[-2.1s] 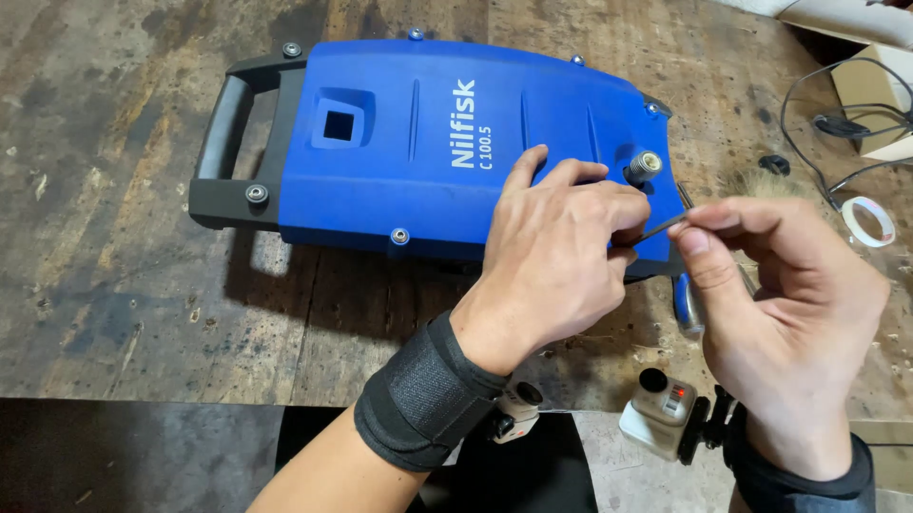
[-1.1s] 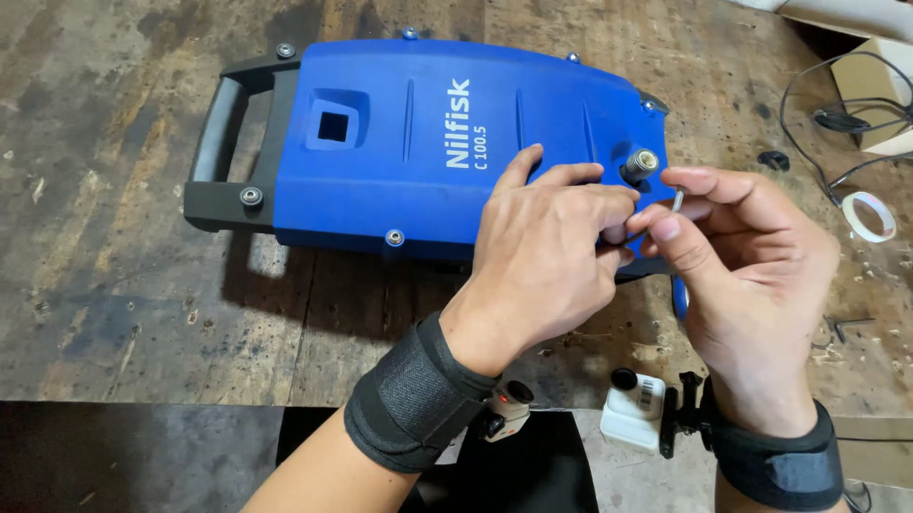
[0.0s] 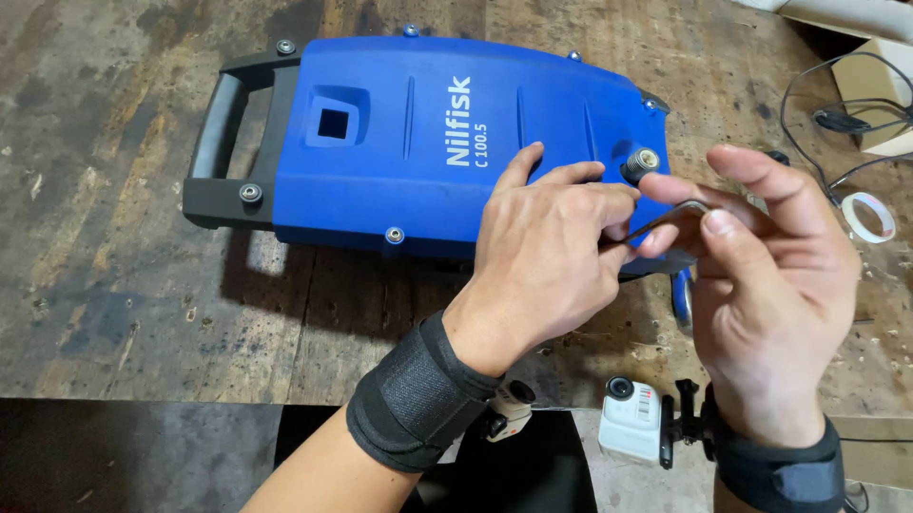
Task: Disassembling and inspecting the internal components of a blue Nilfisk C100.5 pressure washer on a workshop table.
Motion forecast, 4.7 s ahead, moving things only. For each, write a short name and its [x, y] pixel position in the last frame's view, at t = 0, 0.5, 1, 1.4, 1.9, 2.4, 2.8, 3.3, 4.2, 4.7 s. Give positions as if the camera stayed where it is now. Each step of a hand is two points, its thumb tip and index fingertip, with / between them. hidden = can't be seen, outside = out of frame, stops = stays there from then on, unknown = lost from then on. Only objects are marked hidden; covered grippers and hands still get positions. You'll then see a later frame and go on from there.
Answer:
L-shaped metal hex key: [668, 217] [660, 217] [660, 230] [658, 230] [683, 248] [725, 208] [649, 246] [625, 250] [641, 240] [633, 226]
left hand: [628, 241]/[622, 230] [614, 244]/[635, 226] [633, 252]/[624, 237] [631, 251]/[623, 236] [624, 239]/[638, 212] [619, 266]/[625, 247] [617, 260]/[604, 251] [615, 258]/[615, 241] [615, 260]/[599, 252] [616, 263]/[614, 246]
right hand: [725, 214]/[723, 155] [691, 198]/[679, 186] [698, 238]/[685, 243] [691, 230]/[690, 216] [704, 213]/[702, 191] [709, 220]/[725, 169] [659, 257]/[658, 235] [648, 256]/[634, 230] [670, 251]/[656, 227] [649, 234]/[639, 206]

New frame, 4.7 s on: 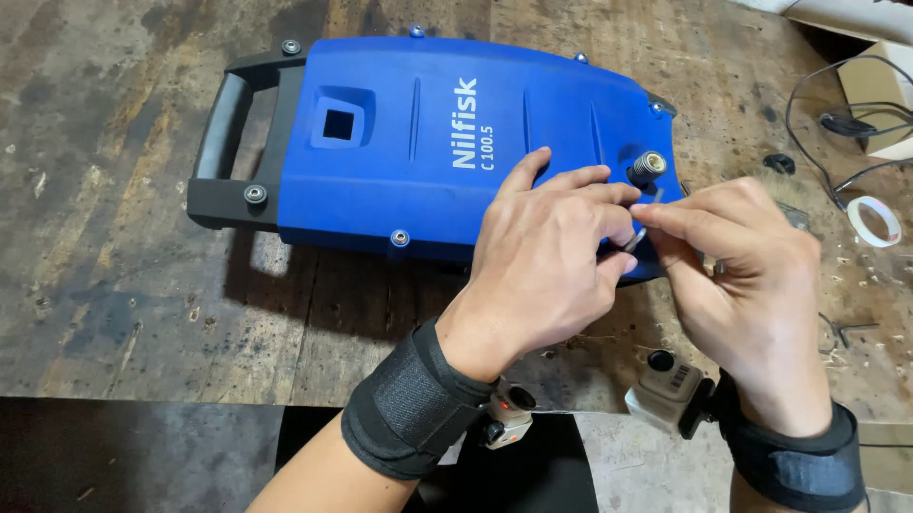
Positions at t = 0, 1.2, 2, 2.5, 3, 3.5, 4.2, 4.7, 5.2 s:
L-shaped metal hex key: [643, 228] [626, 274] [643, 240] [633, 187] [621, 225] [663, 296] [666, 242] [854, 305] outside
silver screw: hidden hidden hidden hidden [633, 252] [632, 250] [632, 248] [647, 223] [666, 254]
left hand: [625, 264]/[624, 247] [640, 232]/[637, 229] [633, 255]/[628, 241] [630, 248]/[629, 233] [625, 264]/[632, 119] [624, 248]/[630, 234] [631, 258]/[628, 240] [648, 245]/[637, 230] [670, 269]/[654, 254]
right hand: [660, 236]/[650, 208] [657, 272]/[646, 253] [660, 248]/[659, 223] [647, 241]/[648, 215] [662, 253]/[649, 228] [685, 270]/[651, 244] [687, 246]/[688, 222] [850, 304]/[874, 308] outside

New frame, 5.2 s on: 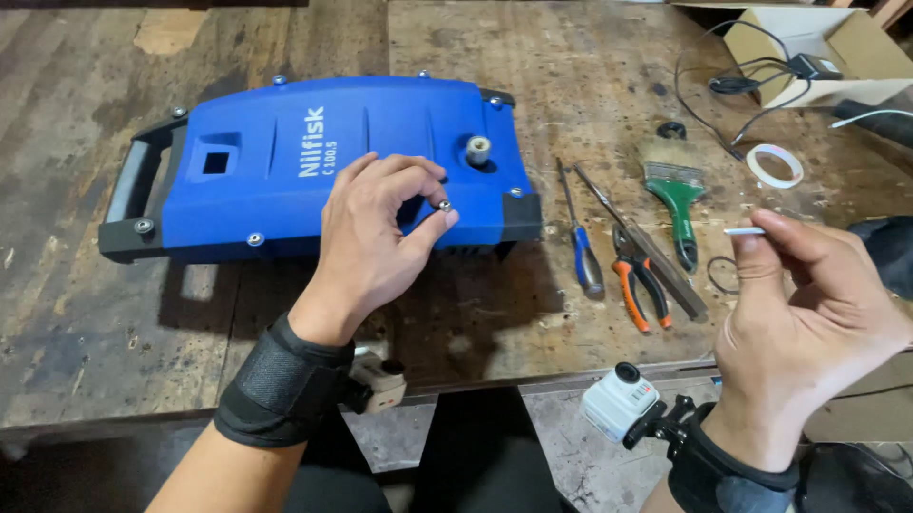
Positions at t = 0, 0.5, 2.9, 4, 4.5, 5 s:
blue Nilfisk pressure washer: [322, 168] [322, 168] [322, 168] [322, 168] [323, 149] [282, 147]
L-shaped metal hex key: [745, 232] outside hidden [529, 155] [520, 199] [373, 280]
silver screw: [444, 205] [610, 257] hidden [19, 410] stops
left hand: [451, 218]/[434, 208] [603, 268]/[603, 258] [8, 383]/outside [496, 224]/[499, 184] [477, 246]/[481, 182] [325, 341]/[341, 284]
right hand: [746, 228]/[770, 216] outside unknown

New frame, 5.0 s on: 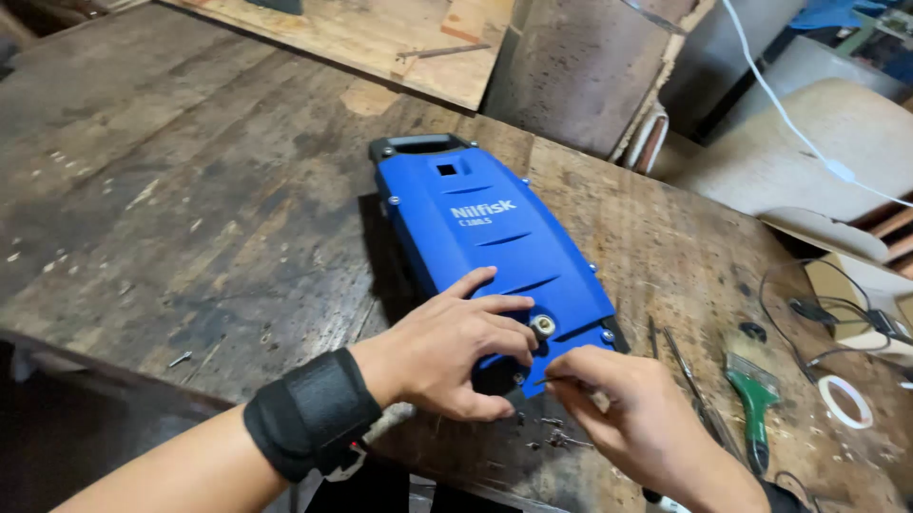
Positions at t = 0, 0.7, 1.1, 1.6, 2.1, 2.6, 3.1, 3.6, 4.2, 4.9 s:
L-shaped metal hex key: [548, 380] [529, 365] [528, 368] [536, 363] [584, 384] [573, 371] [551, 372] [549, 364] [540, 366] [548, 347]
left hand: [495, 415]/[518, 373] [503, 377]/[521, 367] [506, 373]/[518, 370] [518, 383]/[513, 373] [518, 381]/[516, 371] [518, 385]/[518, 375] [520, 388]/[518, 375] [511, 396]/[520, 371] [519, 391]/[521, 376] [518, 382]/[519, 372]
right hand: [550, 396]/[548, 374] [547, 373]/[540, 358] [549, 381]/[542, 365] [552, 385]/[544, 366] [624, 401]/[611, 380] [611, 378]/[600, 361] [573, 382]/[567, 361] [554, 379]/[552, 361] [550, 382]/[549, 365] [560, 355]/[555, 342]

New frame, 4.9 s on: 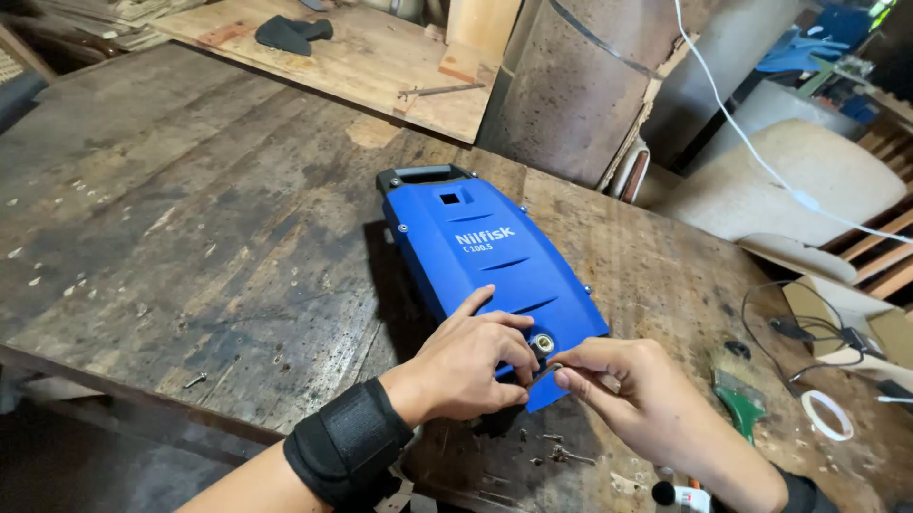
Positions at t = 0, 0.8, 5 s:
L-shaped metal hex key: [548, 369] [569, 359] hidden
left hand: [519, 403]/[520, 394] [530, 392]/[537, 380] [589, 375]/[592, 344]
right hand: [559, 376]/[554, 365] [593, 380]/[571, 357] unknown

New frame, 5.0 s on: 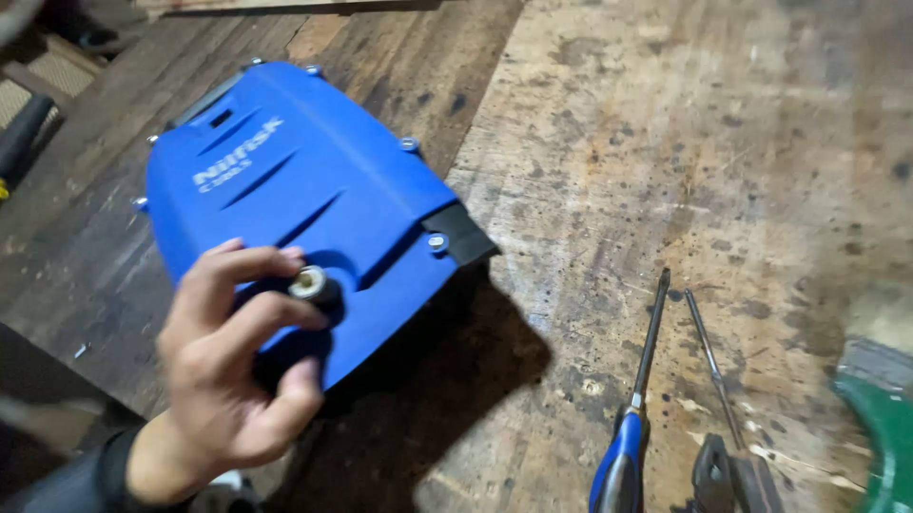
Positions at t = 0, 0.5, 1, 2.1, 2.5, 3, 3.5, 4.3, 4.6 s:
L-shaped metal hex key: hidden hidden hidden [255, 243] [250, 249] [245, 249] [242, 249] [255, 246] [234, 244]
left hand: [305, 362]/[309, 318] [252, 388]/[242, 328] [251, 380]/[250, 307] [248, 310]/[261, 251] [235, 322]/[251, 238] [227, 334]/[260, 251] [255, 329]/[277, 262] [261, 325]/[287, 252] [260, 324]/[282, 251]

